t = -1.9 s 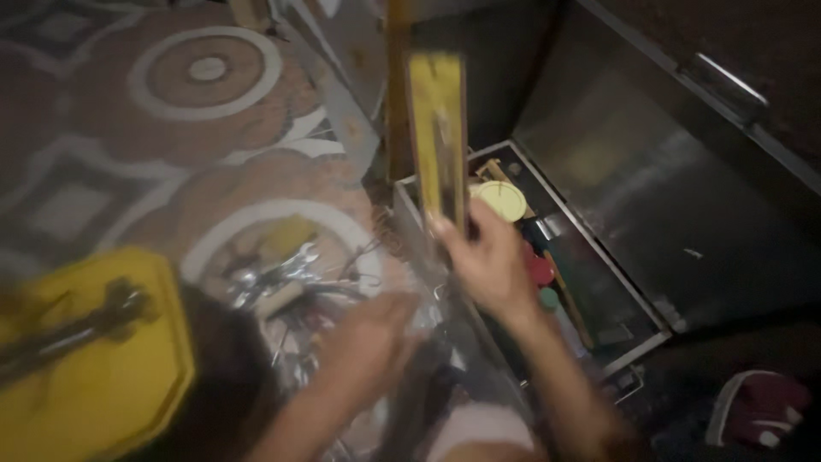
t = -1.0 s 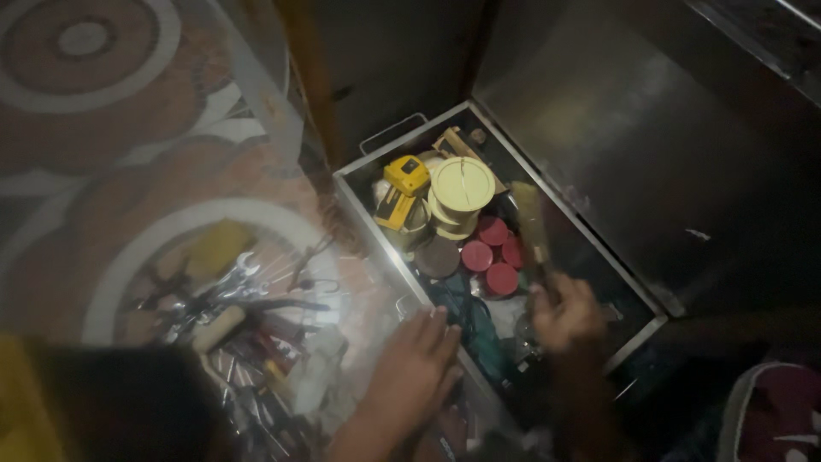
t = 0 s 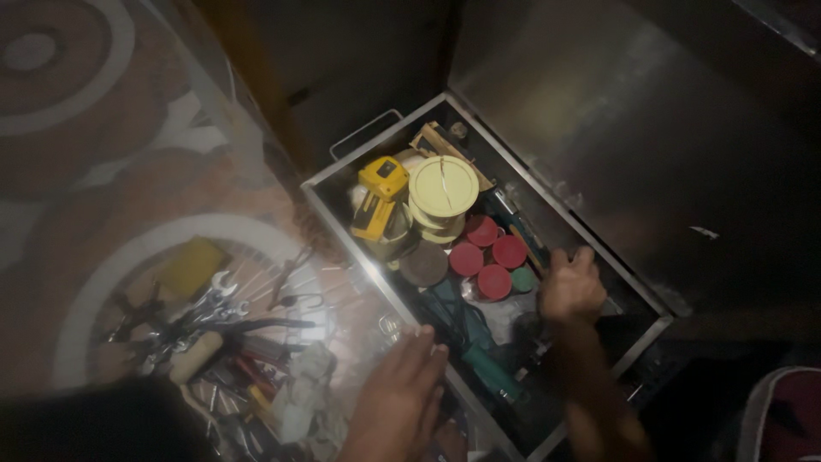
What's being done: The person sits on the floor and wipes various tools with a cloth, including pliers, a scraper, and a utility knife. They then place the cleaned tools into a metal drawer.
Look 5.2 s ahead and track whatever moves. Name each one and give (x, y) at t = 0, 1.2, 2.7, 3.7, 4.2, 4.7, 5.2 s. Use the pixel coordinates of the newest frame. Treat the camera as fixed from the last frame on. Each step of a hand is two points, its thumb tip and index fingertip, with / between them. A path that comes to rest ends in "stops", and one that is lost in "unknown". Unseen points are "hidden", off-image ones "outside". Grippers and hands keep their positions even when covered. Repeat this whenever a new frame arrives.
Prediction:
small cream paint roller: (196, 357) (196, 357) (196, 357) (191, 361) (181, 352) (37, 427) outside
left hand: (433, 395)/(440, 351) outside/(234, 441) outside outside outside outside outside
right hand: (552, 274)/(556, 262) (291, 321)/(296, 290) (237, 367)/(239, 353) (208, 356)/(199, 332) (193, 350)/(205, 323) (79, 392)/(96, 385) (103, 408)/outside

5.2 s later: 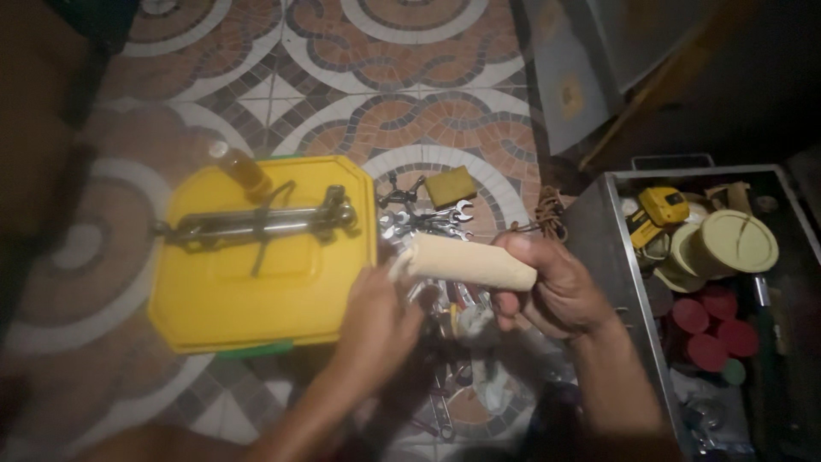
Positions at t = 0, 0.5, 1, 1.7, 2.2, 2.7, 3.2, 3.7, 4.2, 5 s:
small cream paint roller: (464, 262) (488, 241) (481, 252) (498, 224) (499, 229) (498, 226) (492, 238) (490, 235) (507, 251) (514, 246)
left hand: (423, 298)/(417, 271) (447, 303)/(450, 326) (447, 312)/(446, 335) (436, 305)/(430, 327) (435, 310)/(427, 324) (434, 314)/(426, 324) (423, 322)/(420, 336) (426, 322)/(423, 313) (431, 345)/(431, 324) (438, 344)/(425, 335)
right hand: (524, 240)/(498, 271) (497, 261)/(500, 228) (484, 262)/(478, 248) (532, 245)/(525, 222) (535, 250)/(517, 238) (541, 247)/(536, 218) (512, 247)/(522, 226) (518, 251)/(527, 230) (504, 263)/(510, 237) (518, 256)/(518, 238)

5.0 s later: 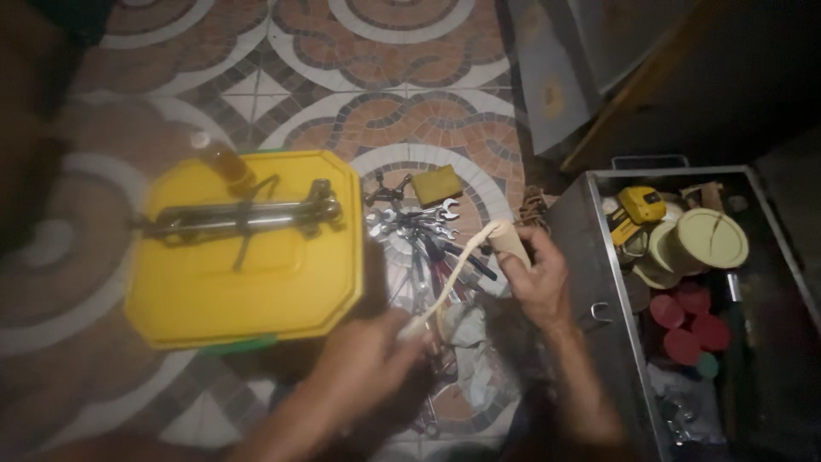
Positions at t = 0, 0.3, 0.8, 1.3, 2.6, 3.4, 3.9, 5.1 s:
small cream paint roller: (500, 241) (499, 239) (514, 256) (495, 254) (700, 326) (771, 407) (765, 421) (706, 425)
left hand: (423, 339)/(410, 331) (411, 342)/(396, 333) (407, 360)/(395, 338) (352, 371)/(352, 356) (559, 411)/(545, 382) (695, 447)/(678, 427) (682, 457)/(662, 447) (670, 449)/(654, 452)
right hand: (504, 252)/(503, 235) (505, 253)/(517, 216) (552, 259)/(570, 247) (519, 298)/(505, 302) outside (667, 438)/(667, 419) (684, 456)/(684, 441) (642, 461)/(651, 460)

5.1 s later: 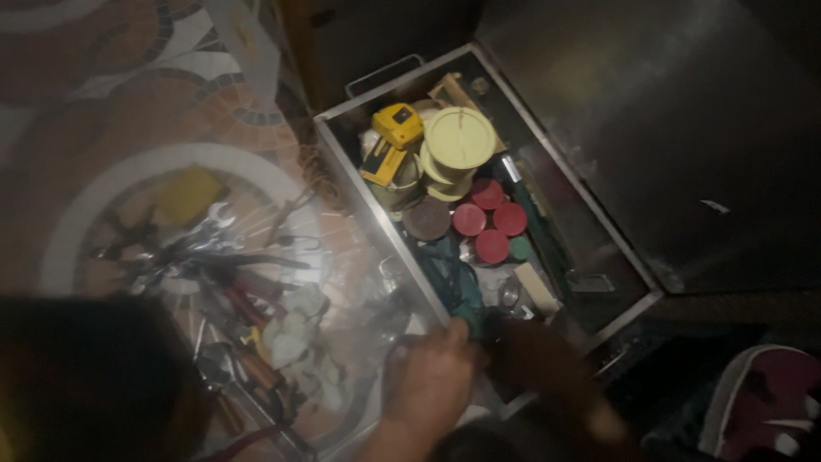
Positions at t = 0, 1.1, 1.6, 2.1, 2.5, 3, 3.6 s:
small cream paint roller: (535, 289) (536, 284) (523, 272) stops
crumpled white cloth: (301, 339) (301, 339) (301, 339) (301, 339) (301, 339) (301, 339) (194, 319)
left hand: (477, 363)/(468, 371) (466, 368)/(456, 358) (328, 436)/(326, 428) outside/(211, 460) outside outside/(195, 459) outside/(139, 418)
right hand: (490, 358)/(500, 350) (495, 344)/(510, 329) (493, 315)/(510, 299) (360, 160)/(391, 118) (195, 261)/(198, 232) (295, 354)/(283, 313) (206, 284)/(197, 285)

